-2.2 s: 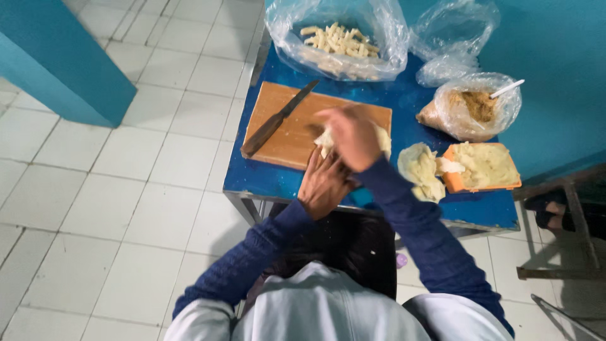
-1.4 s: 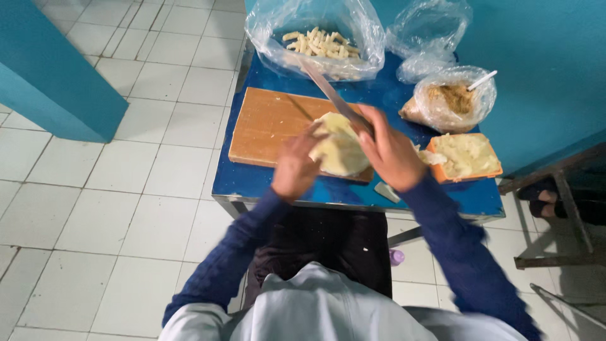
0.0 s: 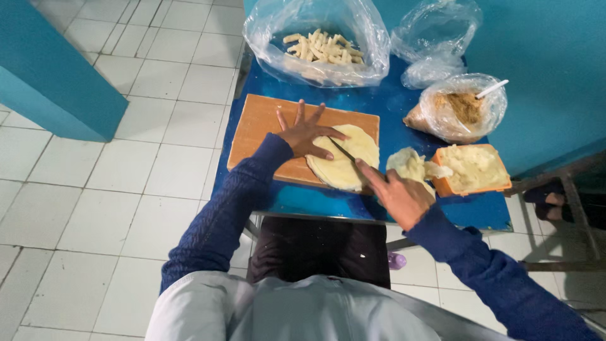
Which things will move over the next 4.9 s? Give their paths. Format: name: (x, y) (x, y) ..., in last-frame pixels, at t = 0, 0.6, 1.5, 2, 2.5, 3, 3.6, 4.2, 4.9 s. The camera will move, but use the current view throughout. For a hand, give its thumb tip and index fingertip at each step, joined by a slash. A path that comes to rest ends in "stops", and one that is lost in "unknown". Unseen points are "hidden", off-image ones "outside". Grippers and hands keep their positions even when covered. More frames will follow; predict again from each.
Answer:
kitchen knife with wooden handle: (358, 164) (361, 170) (374, 187) (390, 132) (325, 99) (358, 103) (374, 113) (381, 118) (399, 109)
stack of pale pastry wrappers: (344, 157) (344, 157) (344, 157) (344, 157) (341, 155) (346, 162) (332, 156) (339, 170) (339, 155)
stack of pale pastry wrappers: hidden hidden hidden hidden hidden hidden (236, 160) (353, 141) hidden
left hand: (333, 163)/(343, 137) (329, 163)/(340, 138) (325, 160)/(336, 133) (332, 143)/(319, 100) (330, 145)/(324, 129) (329, 161)/(335, 142) (232, 145)/(224, 126) (335, 124)/(322, 115) (321, 147)/(307, 132)
right hand: (376, 189)/(360, 161) (385, 197)/(364, 167) (406, 223)/(383, 186) (411, 174)/(383, 153) (339, 138)/(331, 122) (367, 144)/(366, 131) (344, 140)/(355, 133) (405, 128)/(368, 133) (359, 141)/(368, 124)

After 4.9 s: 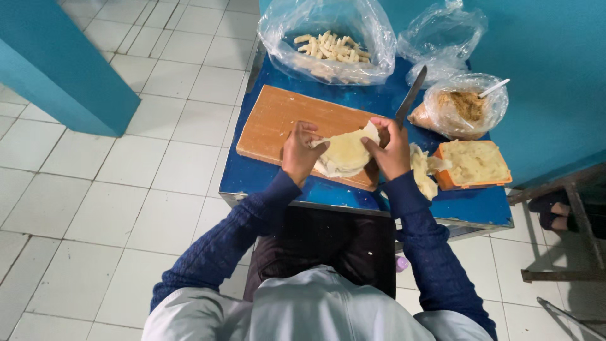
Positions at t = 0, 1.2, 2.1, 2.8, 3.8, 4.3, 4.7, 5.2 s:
kitchen knife with wooden handle: (403, 110) (357, 174) (356, 173) (348, 167) (326, 201) (267, 168) (267, 173) (240, 164)
left hand: (326, 145)/(314, 130) (331, 152)/(336, 124) (339, 170)/(361, 149) (332, 163)/(355, 140) (348, 141)/(369, 100) (269, 128)/(257, 107) (270, 110)/(261, 85) (241, 191)/(260, 179)
right hand: (363, 141)/(373, 124) (362, 200)/(372, 177) (368, 183)/(370, 177) (355, 177)/(359, 179) (347, 233)/(341, 200) (279, 186)/(277, 155) (375, 123)/(375, 112) (344, 156)/(360, 139)

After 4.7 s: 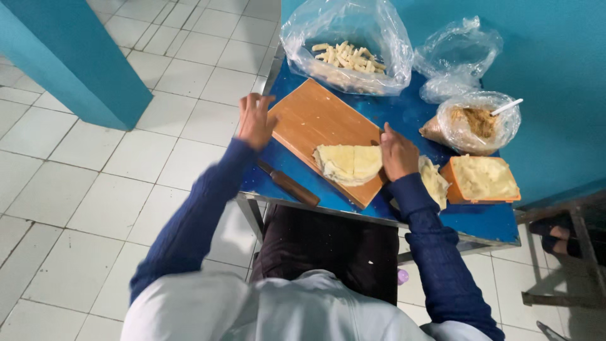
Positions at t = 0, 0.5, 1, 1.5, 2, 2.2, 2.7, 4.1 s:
kitchen knife with wooden handle: (275, 175) (250, 165) (238, 154) (248, 155) (246, 156) (250, 158) (258, 152) (269, 149)
wooden cutting board: (327, 140) (317, 144) (296, 133) stops
stack of pale pastry wrappers: (348, 163) (348, 163) (275, 153) (273, 152) (287, 166) (287, 166) (288, 168) (337, 184)
stack of pale pastry wrappers: hidden hidden hidden hidden (270, 129) (287, 119) (288, 114) (288, 114)
left hand: (283, 114)/(276, 89) (249, 191)/(268, 181) (231, 179)/(254, 167) (238, 184)/(267, 173) (238, 187)/(268, 176) (240, 189)/(271, 178) (251, 179)/(278, 170) (328, 184)/(340, 172)
right hand: (385, 134)/(385, 123) (352, 165)/(368, 149) (279, 151)/(297, 135) (268, 156)/(285, 134) (270, 138)/(281, 120) (285, 118)/(300, 101) (284, 170)/(300, 155) (343, 183)/(364, 161)

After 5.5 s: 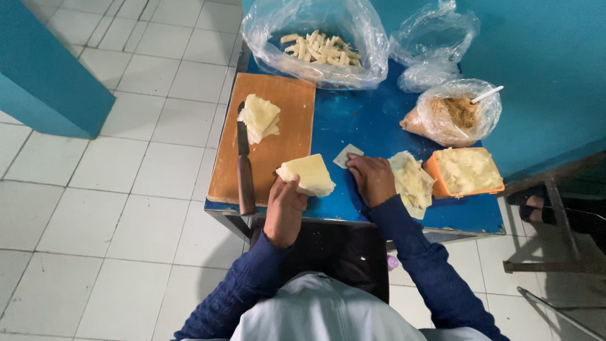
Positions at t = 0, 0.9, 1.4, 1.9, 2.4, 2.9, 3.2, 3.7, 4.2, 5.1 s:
stack of pale pastry wrappers: (308, 175) (329, 181) (309, 178) (316, 177) (326, 182) (327, 185) (326, 186) (328, 188) (328, 187) (284, 171)
thin pastry wrapper sheet: hidden hidden hidden hidden hidden hidden hidden hidden (349, 179) (348, 158)
left hand: (294, 176)/(304, 163) (332, 180)/(328, 162) (296, 174)/(308, 170) (294, 178)/(308, 168) (316, 178)/(324, 164) (331, 183)/(324, 164) (330, 180)/(326, 164) (334, 184)/(329, 166) (325, 180)/(324, 165) (277, 168)/(255, 144)
right hand: (354, 165)/(352, 159) (348, 177)/(343, 177) (361, 154)/(358, 151) (352, 173)/(348, 167) (342, 174)/(340, 173) (344, 178)/(338, 177) (343, 179)/(336, 177) (344, 177)/(339, 178) (361, 174)/(352, 169) (350, 179)/(339, 166)

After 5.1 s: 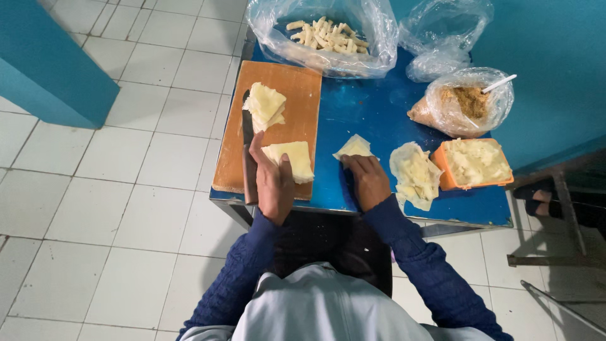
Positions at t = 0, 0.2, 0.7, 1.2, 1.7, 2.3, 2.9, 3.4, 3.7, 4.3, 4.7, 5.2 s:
small pastry wrapper scrap: hidden hidden (388, 202) (373, 202) (372, 199) (355, 197) (357, 166) hidden hidden hidden hidden hidden
left hand: (282, 158)/(260, 134) (287, 155)/(266, 129) (305, 164)/(301, 148) (333, 169)/(336, 162) (359, 191)/(359, 173) (349, 187)/(346, 190) (352, 189)/(352, 168) (351, 190)/(351, 167) (351, 189)/(351, 168) (351, 188)/(348, 164) (351, 187)/(347, 164) (351, 185)/(344, 160)
right hand: (355, 171)/(344, 157) (358, 165)/(353, 157) (394, 199)/(389, 189) (376, 175)/(375, 168) (378, 192)/(377, 194) (359, 199)/(363, 193) (361, 168)/(367, 160) (445, 183)/(447, 164) (434, 182)/(441, 171) (441, 190)/(457, 173) (445, 190)/(452, 183) (403, 176)/(393, 159)

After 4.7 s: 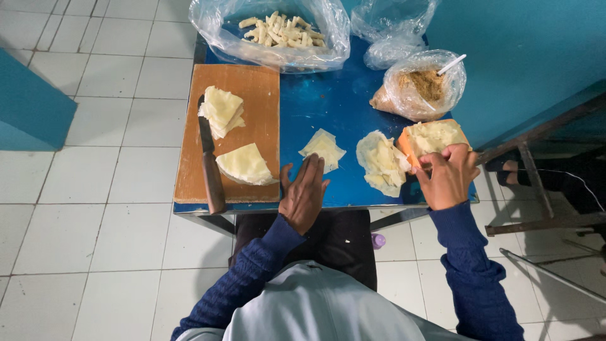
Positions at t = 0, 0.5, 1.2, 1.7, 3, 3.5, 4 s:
left hand: (326, 181)/(319, 159) (326, 179)/(316, 155) (328, 176)/(317, 156) (334, 179)/(320, 163) (305, 165)/(297, 163) (301, 162)/(299, 161) (305, 163)/(303, 155)
right hand: (417, 173)/(423, 165) (375, 165)/(363, 149) (351, 158)/(324, 145) (354, 137)/(325, 123) (451, 102)/(449, 98) (442, 100)/(441, 96) (461, 102)/(462, 100)

